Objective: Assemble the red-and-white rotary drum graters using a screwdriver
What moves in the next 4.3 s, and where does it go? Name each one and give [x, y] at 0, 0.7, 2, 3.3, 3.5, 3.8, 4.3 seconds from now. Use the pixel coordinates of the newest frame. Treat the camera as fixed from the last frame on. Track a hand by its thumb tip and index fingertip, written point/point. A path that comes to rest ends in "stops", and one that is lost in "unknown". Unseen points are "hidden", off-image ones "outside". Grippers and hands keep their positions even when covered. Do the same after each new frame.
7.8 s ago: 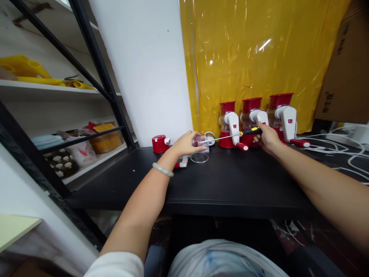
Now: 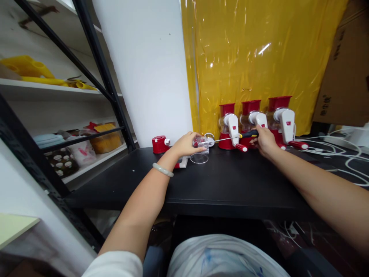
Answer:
left hand: [206, 150]/[202, 137] [206, 150]/[202, 137] [205, 149]/[197, 134] [205, 148]/[197, 132] [205, 148]/[197, 134] [205, 148]/[197, 134] [198, 149]/[196, 136]

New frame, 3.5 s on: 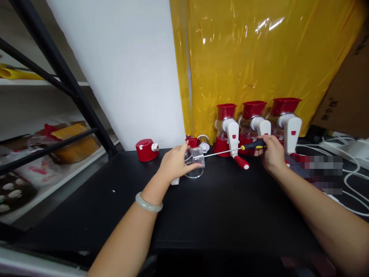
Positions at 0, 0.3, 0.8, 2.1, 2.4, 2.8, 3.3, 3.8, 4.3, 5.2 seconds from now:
left hand: [201, 166]/[191, 145] [201, 165]/[191, 145] [192, 167]/[190, 149] stops
right hand: [262, 136]/[259, 139] [267, 139]/[258, 141] [258, 140]/[258, 146] [267, 145]/[258, 145] [262, 144]/[258, 144] [264, 147]/[258, 144] [263, 147]/[257, 144] [263, 147]/[256, 145] [264, 146]/[255, 145] [262, 142]/[258, 143]

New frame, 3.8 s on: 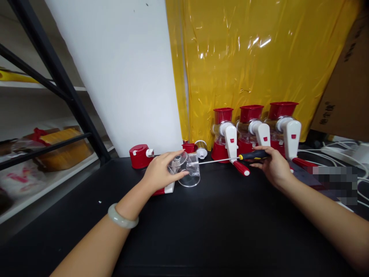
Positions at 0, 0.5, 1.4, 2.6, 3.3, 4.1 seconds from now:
right hand: [264, 151]/[256, 149] [265, 150]/[256, 149] [263, 146]/[259, 147] [267, 145]/[262, 145] [266, 144]/[262, 146] [272, 142]/[262, 148]

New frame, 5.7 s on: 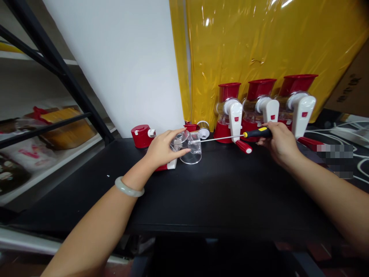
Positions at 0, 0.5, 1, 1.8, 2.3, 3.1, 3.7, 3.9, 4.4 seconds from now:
right hand: [268, 125]/[265, 125] [272, 129]/[265, 124] [273, 127]/[264, 126] [270, 130]/[263, 125] [270, 122]/[264, 125] [273, 124]/[263, 126] [277, 120]/[263, 126] [278, 127]/[264, 125] [276, 123]/[264, 126]

